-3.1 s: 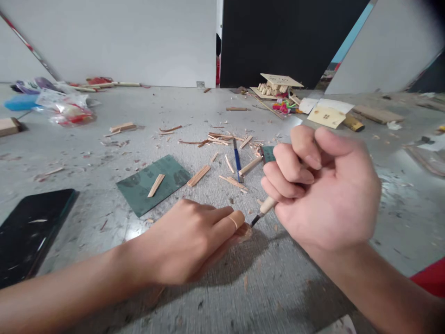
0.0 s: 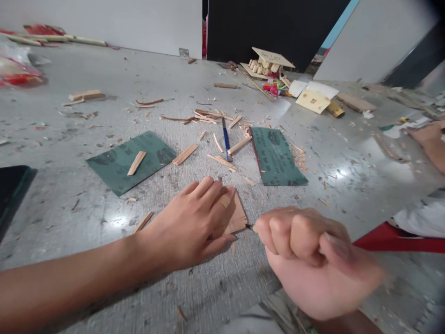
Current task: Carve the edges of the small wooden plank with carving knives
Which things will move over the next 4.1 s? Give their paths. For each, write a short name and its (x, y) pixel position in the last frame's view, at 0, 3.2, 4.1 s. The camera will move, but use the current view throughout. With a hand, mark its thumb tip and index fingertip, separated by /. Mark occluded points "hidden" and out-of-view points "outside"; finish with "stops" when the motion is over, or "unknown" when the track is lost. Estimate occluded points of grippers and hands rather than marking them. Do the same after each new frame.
wooden-handled carving knife: (256, 227) (248, 233) (281, 216)
right hand: (316, 219)/(318, 265) (253, 267)/(271, 290) (344, 200)/(334, 231)

